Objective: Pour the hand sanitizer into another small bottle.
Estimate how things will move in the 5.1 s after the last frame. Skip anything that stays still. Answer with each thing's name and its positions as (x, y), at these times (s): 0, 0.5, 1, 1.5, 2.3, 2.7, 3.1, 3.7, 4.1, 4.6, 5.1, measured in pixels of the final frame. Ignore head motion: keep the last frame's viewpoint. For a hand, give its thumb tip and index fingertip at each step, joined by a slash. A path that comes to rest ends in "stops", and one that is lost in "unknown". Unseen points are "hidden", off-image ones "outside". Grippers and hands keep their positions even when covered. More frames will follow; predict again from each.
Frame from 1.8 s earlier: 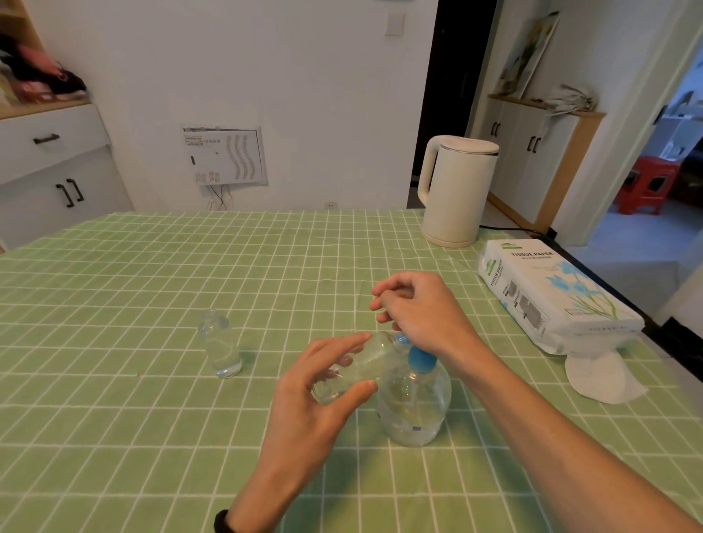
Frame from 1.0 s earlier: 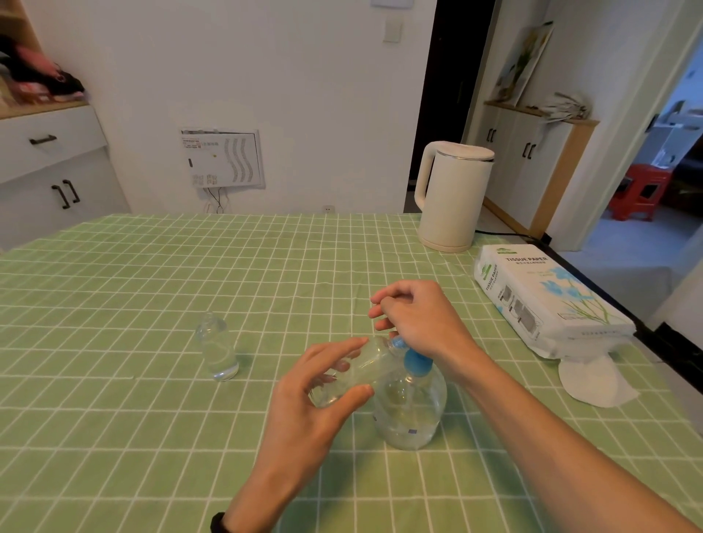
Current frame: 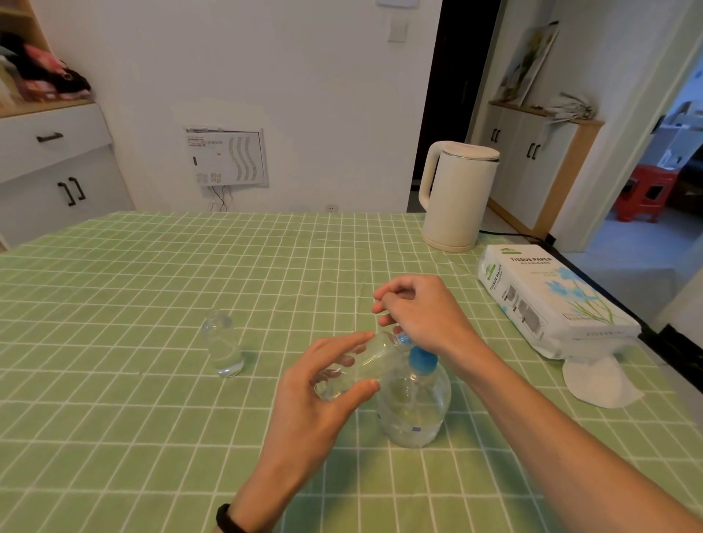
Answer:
left hand: (377, 383)/(372, 332) (376, 387)/(370, 338) (379, 384)/(372, 334) (378, 386)/(371, 336) (379, 393)/(369, 345) (380, 391)/(370, 342) (378, 396)/(369, 347) (380, 392)/(370, 343) (380, 390)/(371, 343) (379, 394)/(371, 347) (381, 388)/(370, 339)
right hand: (385, 292)/(372, 297) (393, 307)/(374, 308) (395, 301)/(374, 304) (387, 296)/(374, 301) (389, 302)/(374, 309) (391, 298)/(373, 306) (390, 302)/(373, 309) (391, 310)/(372, 314) (379, 298)/(368, 307) (392, 313)/(371, 315) (384, 299)/(369, 306)

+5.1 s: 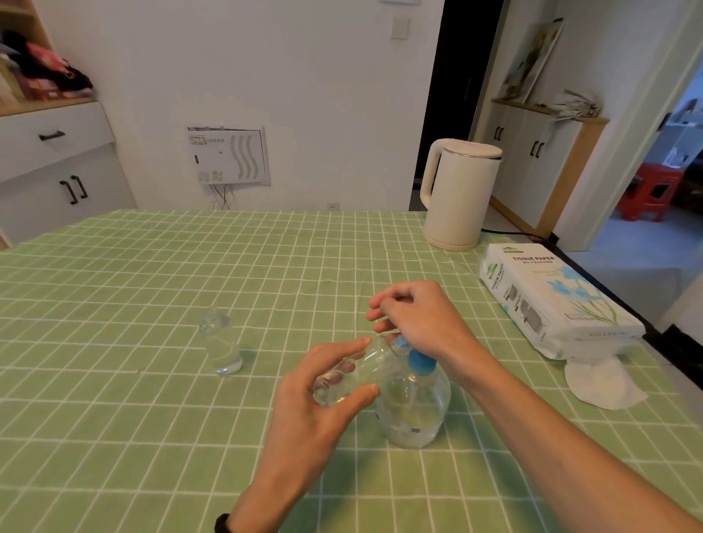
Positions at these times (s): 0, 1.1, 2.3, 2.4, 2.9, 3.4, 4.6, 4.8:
right hand: (383, 299)/(368, 306) (393, 313)/(372, 317) (389, 307)/(372, 313) (383, 301)/(371, 310) (391, 310)/(371, 315) (381, 297)/(369, 308) (391, 309)/(372, 315) (388, 306)/(372, 314)

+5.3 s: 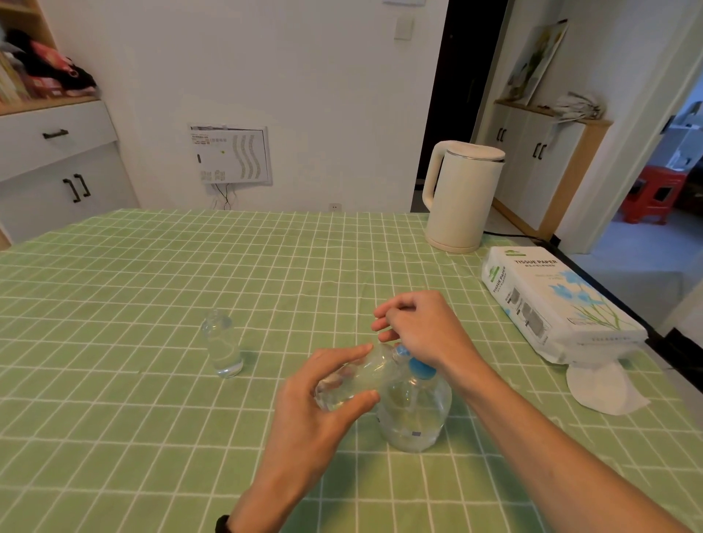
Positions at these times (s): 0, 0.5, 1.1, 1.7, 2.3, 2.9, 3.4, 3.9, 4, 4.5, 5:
right hand: (391, 310)/(373, 316) (382, 300)/(372, 305) (397, 314)/(374, 313) (399, 313)/(375, 309) (397, 302)/(375, 301) (394, 310)/(374, 307) (398, 316)/(374, 313) (397, 307)/(375, 305) (399, 315)/(374, 312) (394, 307)/(374, 304) (400, 317)/(375, 311)

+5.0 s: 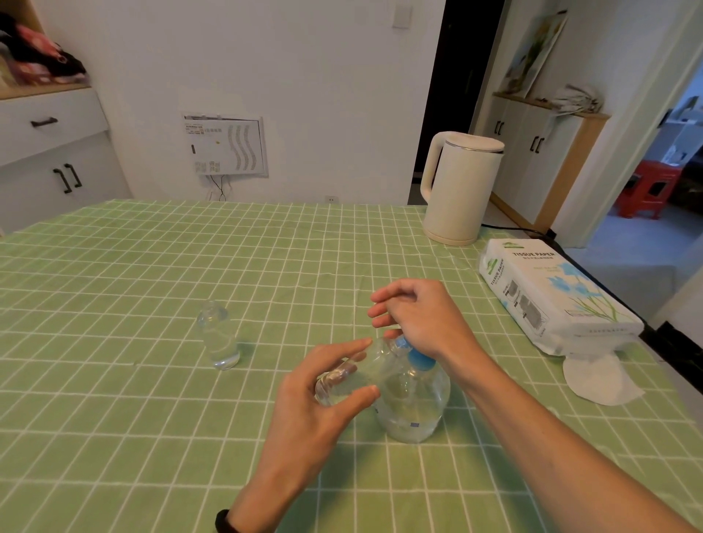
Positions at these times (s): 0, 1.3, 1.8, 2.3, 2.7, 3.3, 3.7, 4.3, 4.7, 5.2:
right hand: (399, 308)/(373, 302) (389, 291)/(371, 294) (396, 303)/(373, 304) (398, 306)/(373, 304) (392, 299)/(373, 302) (395, 304)/(374, 306) (384, 288)/(372, 296) (390, 299)/(373, 304) (391, 294)/(373, 299) (390, 300)/(373, 305)

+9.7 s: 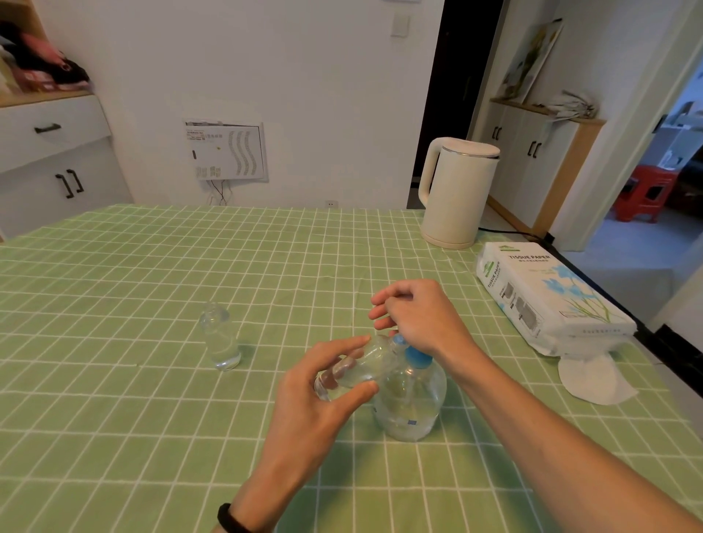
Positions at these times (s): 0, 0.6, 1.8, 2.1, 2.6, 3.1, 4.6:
right hand: (395, 304)/(372, 306) (385, 293)/(369, 298) (393, 308)/(373, 308) (392, 303)/(373, 304) (393, 306)/(372, 307) (386, 293)/(372, 292) (394, 307)/(372, 307)

